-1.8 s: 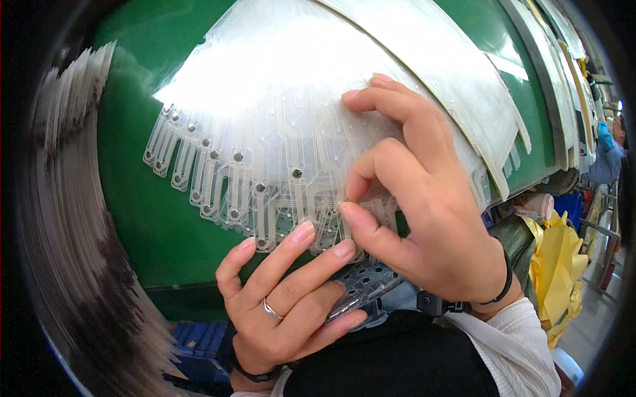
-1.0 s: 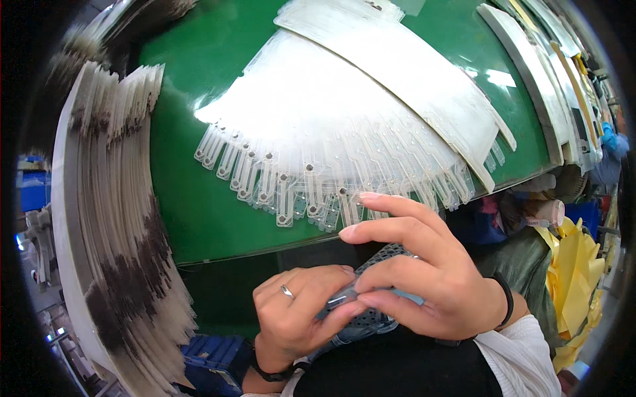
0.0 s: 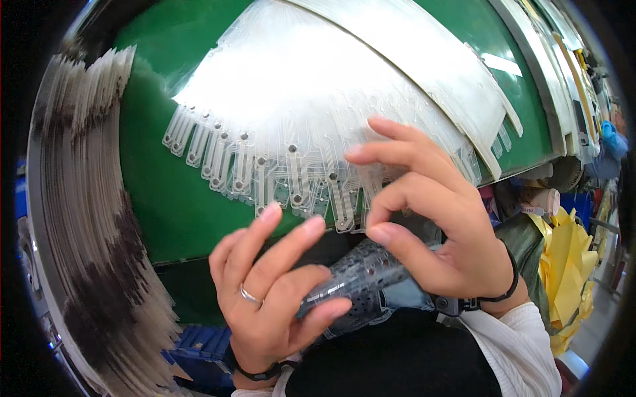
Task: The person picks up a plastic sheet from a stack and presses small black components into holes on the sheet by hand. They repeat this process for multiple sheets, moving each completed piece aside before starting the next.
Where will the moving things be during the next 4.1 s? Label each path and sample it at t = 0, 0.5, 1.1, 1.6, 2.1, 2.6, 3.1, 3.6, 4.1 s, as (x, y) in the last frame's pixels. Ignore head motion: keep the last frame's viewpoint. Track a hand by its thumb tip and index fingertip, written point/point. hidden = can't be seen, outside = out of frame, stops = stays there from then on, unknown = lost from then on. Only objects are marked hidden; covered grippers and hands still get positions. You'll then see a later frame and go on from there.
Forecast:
clear backing sheet with black dots: (360, 280) (347, 265) (349, 262) (342, 268) (339, 269) (391, 311) (399, 338) (379, 316) (372, 311)
left hand: (355, 294)/(317, 278) (340, 280)/(300, 265) (347, 279)/(302, 262) (338, 288)/(295, 269) (340, 283)/(299, 267) (374, 331)/(369, 320) (389, 348)/(385, 329) (386, 323)/(362, 290) (371, 312)/(356, 285)
right hand: (380, 229)/(389, 224) (370, 219)/(375, 223) (368, 210)/(371, 213) (360, 219)/(364, 223) (359, 220)/(359, 193) (353, 329)/(337, 309) (365, 322)/(354, 307) (391, 324)/(396, 297) (388, 318)/(389, 291)

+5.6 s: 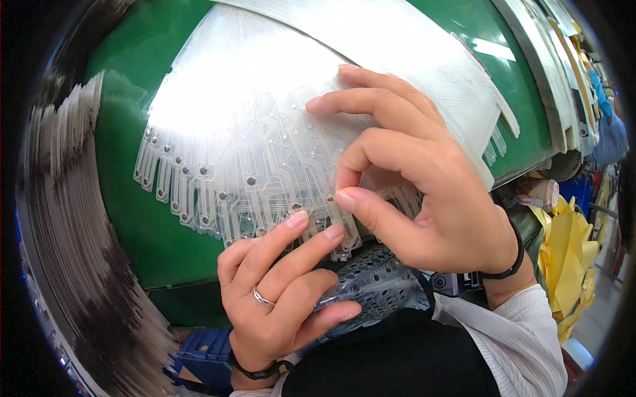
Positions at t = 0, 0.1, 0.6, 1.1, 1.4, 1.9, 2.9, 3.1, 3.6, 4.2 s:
clear backing sheet with black dots: (370, 284) (371, 282) (372, 278) (372, 279) (372, 280) (373, 297) (376, 311) (367, 296) (358, 297) (356, 296)
left hand: (362, 298)/(319, 286) (370, 314)/(313, 284) (369, 315)/(315, 286) unknown
right hand: (360, 189)/(364, 188) (360, 189)/(363, 191) (364, 188)/(367, 193) (358, 185)/(362, 191) (357, 189)/(359, 192) (350, 185)/(347, 154) (410, 250)/(416, 248) (381, 232)/(389, 226) (362, 229)/(369, 232) (362, 224)/(366, 229)

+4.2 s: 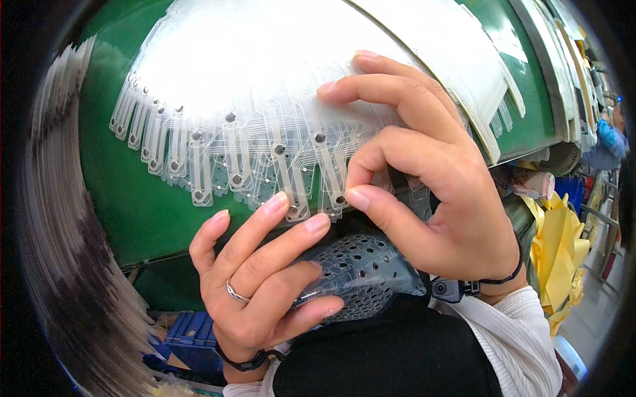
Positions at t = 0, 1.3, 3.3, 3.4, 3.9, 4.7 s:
clear backing sheet with black dots: (360, 274) (348, 300) (369, 258) (368, 257) (375, 255) (376, 255)
small black dot: (341, 199) (305, 204) stops
left hand: (349, 308)/(291, 278) (360, 316)/(329, 269) (362, 290)/(311, 269) (362, 290)/(312, 270) (364, 288)/(316, 270) (366, 287)/(317, 272)
right hand: (371, 188)/(377, 192) (378, 307)/(373, 278) (368, 150)/(377, 152) (369, 151)/(379, 153) (367, 154)/(375, 148) (367, 150)/(375, 148)

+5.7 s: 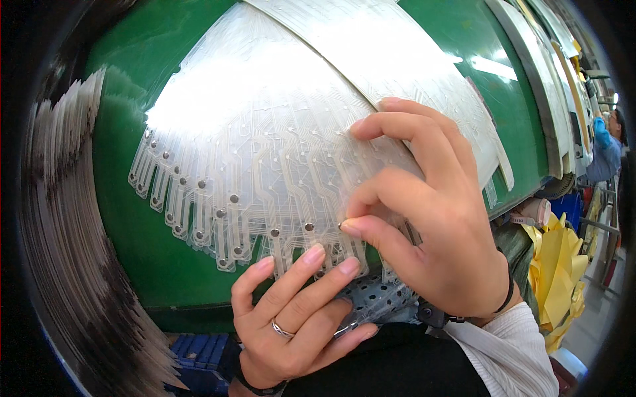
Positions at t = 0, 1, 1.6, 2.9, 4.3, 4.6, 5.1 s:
clear backing sheet with black dots: (378, 301) (374, 314) (367, 322) (354, 310) (328, 314) (344, 317) (344, 330)
left hand: (369, 325)/(327, 316) (371, 338)/(343, 320) (362, 343)/(326, 327) (355, 345)/(303, 316) (316, 327)/(276, 312) (335, 331)/(298, 314) (335, 348)/(295, 331)
right hand: (372, 222)/(378, 209) (368, 343)/(370, 339) (397, 311)/(408, 303) (373, 254)/(381, 262) (373, 257)/(375, 237) stops

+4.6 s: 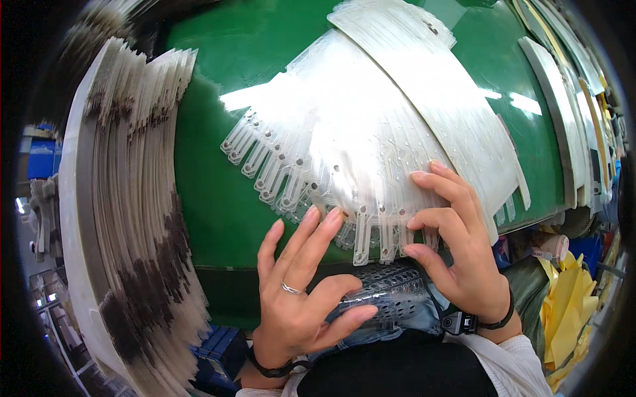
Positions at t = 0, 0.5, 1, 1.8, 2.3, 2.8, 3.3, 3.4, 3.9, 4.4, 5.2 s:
clear backing sheet with black dots: (386, 295) (385, 304) (384, 310) (406, 324) (413, 315) (437, 295) (415, 290) stops
left hand: (376, 306)/(345, 289) (375, 319)/(342, 302) (376, 309)/(355, 296) (396, 323)/(392, 307) (408, 319)/(398, 303) (424, 313)/(404, 296) (402, 311)/(372, 293) (400, 307)/(371, 293) (395, 312)/(362, 291) stops
right hand: (413, 247)/(419, 227) (414, 246)/(419, 226) (402, 334)/(406, 308) (413, 327)/(419, 310) (424, 321)/(431, 305) (471, 270)/(481, 263) (448, 254)/(456, 247) (446, 245)/(454, 240) (416, 212)/(420, 216) (417, 212)/(420, 215) (414, 210)/(418, 211)

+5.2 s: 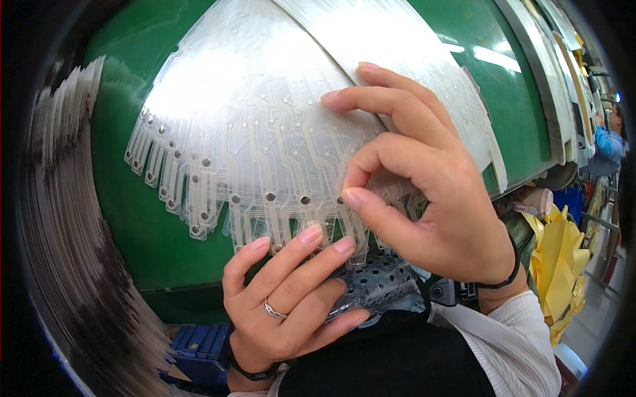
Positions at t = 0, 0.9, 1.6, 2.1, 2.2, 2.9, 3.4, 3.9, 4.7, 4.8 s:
clear backing sheet with black dots: (378, 284) (372, 301) (379, 304) (387, 286) (391, 283) (389, 278) (391, 278) (390, 277) (355, 320) (356, 320)
small black dot: hidden hidden hidden (364, 204) (359, 194) (358, 200) (358, 197) (356, 195) (363, 186) (363, 186)
left hand: (366, 313)/(323, 295) (363, 328)/(323, 306) (382, 318)/(356, 294) (394, 320)/(334, 290) (393, 315)/(337, 287) (385, 308)/(335, 283) (387, 308)/(335, 283) (385, 307)/(333, 283) (356, 327)/(331, 297) (360, 328)/(335, 297)
right hand: (364, 188)/(369, 191) (361, 205)/(365, 190) (389, 328)/(395, 324) (392, 200)/(397, 198) (388, 186)/(391, 186) (386, 181)/(395, 191) (382, 180)/(390, 185) (378, 187)/(390, 185) (370, 340)/(363, 313) (372, 337)/(365, 310)

